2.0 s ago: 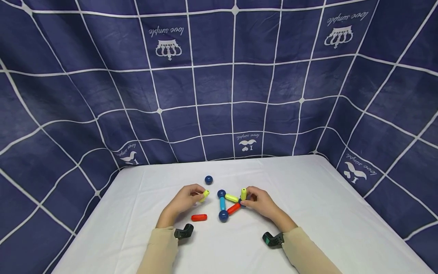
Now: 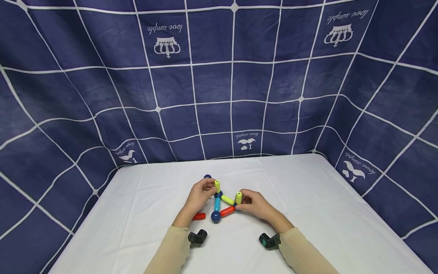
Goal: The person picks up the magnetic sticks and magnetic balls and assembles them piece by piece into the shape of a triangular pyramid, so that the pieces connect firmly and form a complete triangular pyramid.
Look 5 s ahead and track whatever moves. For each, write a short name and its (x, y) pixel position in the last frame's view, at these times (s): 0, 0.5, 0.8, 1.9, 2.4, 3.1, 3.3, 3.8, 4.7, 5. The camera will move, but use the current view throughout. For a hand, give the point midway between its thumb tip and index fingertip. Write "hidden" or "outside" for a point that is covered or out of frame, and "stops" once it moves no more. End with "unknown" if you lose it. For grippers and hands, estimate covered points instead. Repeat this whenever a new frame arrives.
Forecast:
yellow-green magnetic stick: (218, 186) (221, 184) (223, 182) (228, 181) stops
red magnetic stick: (200, 216) (200, 216) (198, 217) (203, 205) (213, 196) (219, 199) (219, 200) (220, 197) (224, 196) (225, 196)
left hand: (214, 187) (206, 199) (200, 214) (202, 208) (210, 198) (215, 203) (217, 205) (219, 203) (224, 201) (224, 201)

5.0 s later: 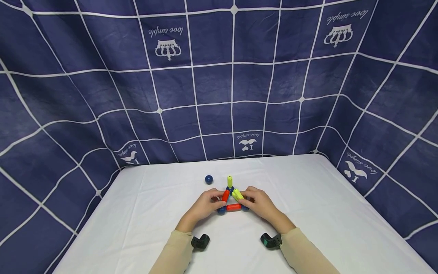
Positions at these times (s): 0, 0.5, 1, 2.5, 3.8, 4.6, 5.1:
right hand: (236, 201) (236, 201) (235, 201) (229, 179) (229, 187) (236, 199) (241, 204)

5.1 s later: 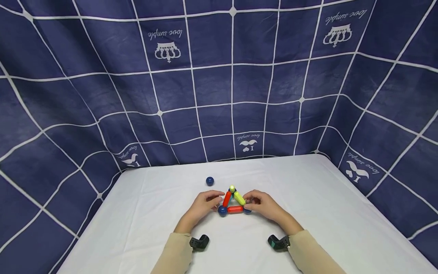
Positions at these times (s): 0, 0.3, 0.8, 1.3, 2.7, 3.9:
dark blue magnetic ball: (210, 181) (210, 181) (210, 181) (209, 182) (224, 180) (230, 188)
left hand: (221, 199) (210, 187) (208, 180) (209, 184) (222, 181) (229, 190)

